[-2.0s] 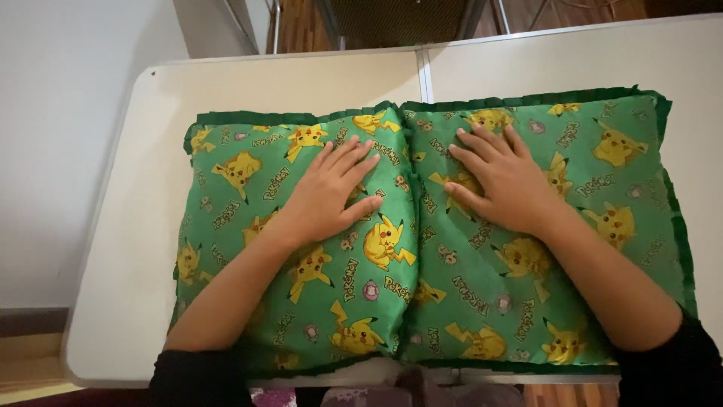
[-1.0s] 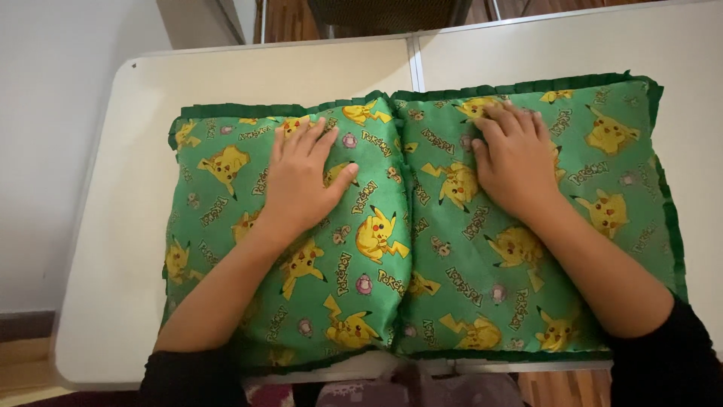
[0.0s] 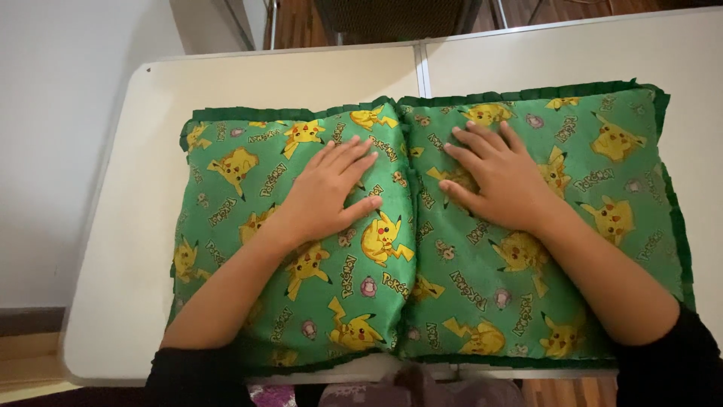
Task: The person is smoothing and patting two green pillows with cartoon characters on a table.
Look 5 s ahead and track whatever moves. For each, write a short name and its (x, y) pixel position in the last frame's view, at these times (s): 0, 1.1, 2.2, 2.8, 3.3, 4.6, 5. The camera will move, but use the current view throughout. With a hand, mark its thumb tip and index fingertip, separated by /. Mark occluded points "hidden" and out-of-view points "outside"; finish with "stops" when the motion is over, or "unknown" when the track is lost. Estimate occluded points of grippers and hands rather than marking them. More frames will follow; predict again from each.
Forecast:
left hand: (379, 202)/(375, 155) (381, 201)/(379, 150) (361, 173)/(338, 130) (363, 173)/(353, 126) (370, 183)/(363, 139) stops
right hand: (444, 187)/(448, 145) (444, 189)/(446, 137) (454, 166)/(477, 123) (489, 152)/(469, 138) (481, 164)/(457, 152) (484, 164)/(460, 156) (480, 166)/(459, 164)

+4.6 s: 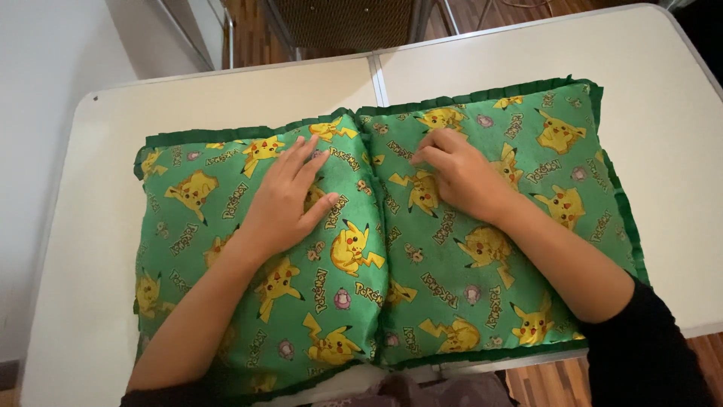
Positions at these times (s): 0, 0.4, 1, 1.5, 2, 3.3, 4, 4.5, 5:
left hand: (335, 198)/(323, 154) (336, 197)/(324, 153) (335, 198)/(325, 154) (335, 198)/(325, 157) (333, 197)/(324, 158) (309, 176)/(278, 144) (342, 210)/(325, 150) (337, 208)/(323, 160) (321, 188)/(294, 146)
right hand: (442, 168)/(418, 162) (439, 170)/(418, 169) (438, 169)/(416, 163) (446, 160)/(419, 154) (428, 166)/(414, 153) (423, 158)/(433, 131) (404, 178)/(403, 136) (404, 189)/(403, 147) (409, 174)/(425, 129)

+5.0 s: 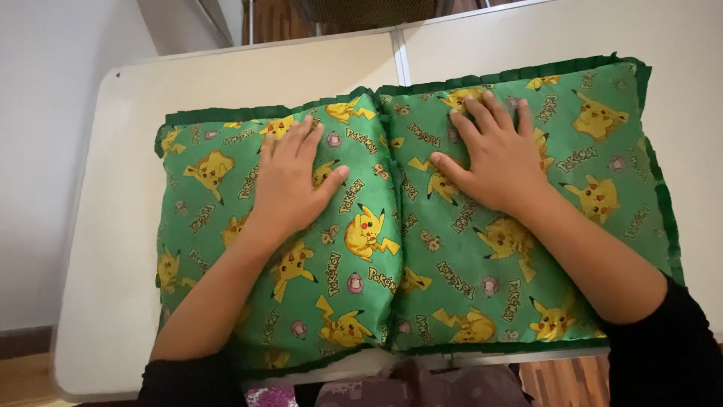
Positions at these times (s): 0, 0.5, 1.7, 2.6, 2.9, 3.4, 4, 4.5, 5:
left hand: (344, 171)/(318, 126) (316, 151)/(285, 105) (363, 192)/(356, 148) (330, 159)/(311, 123) (362, 201)/(360, 154) (354, 180)/(338, 134) (342, 165)/(313, 120) (360, 195)/(350, 144) (357, 184)/(336, 135)
right hand: (437, 159)/(457, 111) (470, 139)/(471, 107) (427, 177)/(433, 128) (443, 145)/(450, 107) (423, 187)/(418, 147) (428, 172)/(433, 131) (439, 154)/(453, 110) (426, 182)/(424, 137) (429, 176)/(431, 131)

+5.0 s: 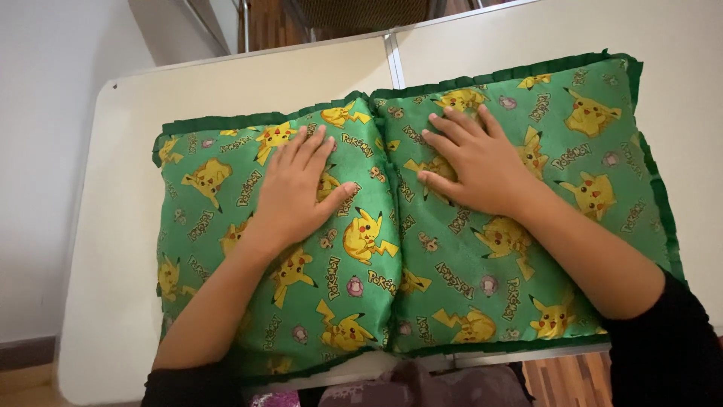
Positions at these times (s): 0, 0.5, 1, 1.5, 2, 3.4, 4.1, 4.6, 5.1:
left hand: (352, 187)/(330, 138) (340, 174)/(308, 129) (343, 170)/(313, 119) (359, 199)/(355, 156) (355, 190)/(337, 143) (365, 206)/(357, 151) (360, 200)/(341, 144) (355, 193)/(331, 140) (337, 174)/(305, 132)
right hand: (424, 176)/(426, 130) (437, 155)/(450, 115) (443, 144)/(448, 96) (423, 193)/(417, 140) (425, 179)/(430, 132) (423, 181)/(427, 114) (425, 188)/(422, 138) (424, 188)/(421, 138) (430, 169)/(438, 128)

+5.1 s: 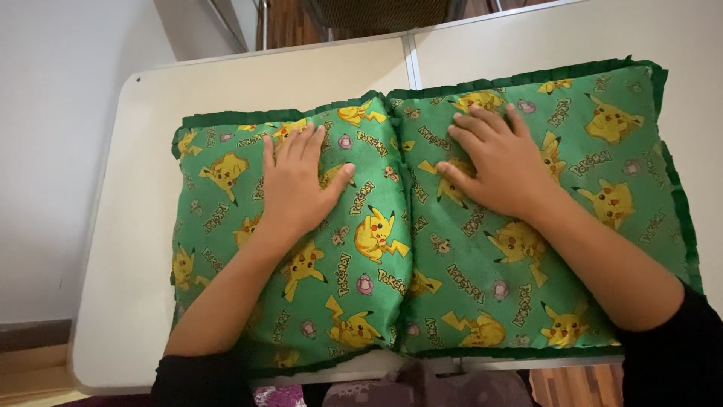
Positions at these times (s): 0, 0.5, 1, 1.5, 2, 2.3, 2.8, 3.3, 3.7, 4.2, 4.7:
left hand: (349, 170)/(320, 127) (325, 151)/(306, 119) (377, 207)/(372, 154) (361, 179)/(339, 133) (348, 162)/(317, 125) (322, 145)/(283, 102) (380, 209)/(368, 154) (370, 191)/(342, 136) (353, 174)/(309, 131) (337, 158)/(304, 109) (379, 208)/(369, 153)
right hand: (442, 168)/(452, 128) (460, 146)/(483, 103) (436, 192)/(443, 131) (445, 166)/(463, 121) (472, 138)/(507, 98) (494, 120)/(519, 79) (437, 185)/(439, 134) (445, 168)/(459, 125) (463, 147)/(478, 110) (480, 126)/(514, 63) (438, 199)/(428, 156)

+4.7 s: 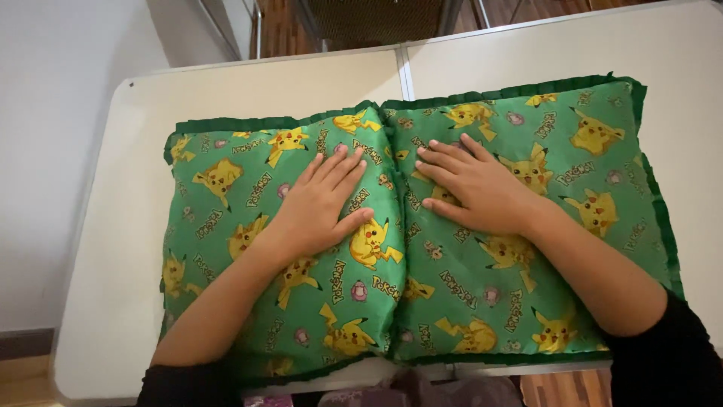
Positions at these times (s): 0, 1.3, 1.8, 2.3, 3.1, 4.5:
left hand: (371, 214)/(361, 160) (346, 183)/(307, 139) (333, 167)/(315, 126) (371, 212)/(365, 164) (352, 183)/(320, 137) (376, 213)/(362, 144)
right hand: (428, 205)/(418, 164) (458, 155)/(472, 122) (458, 143)/(464, 105) (425, 197)/(423, 154) (446, 164)/(466, 123) (426, 189)/(430, 121)

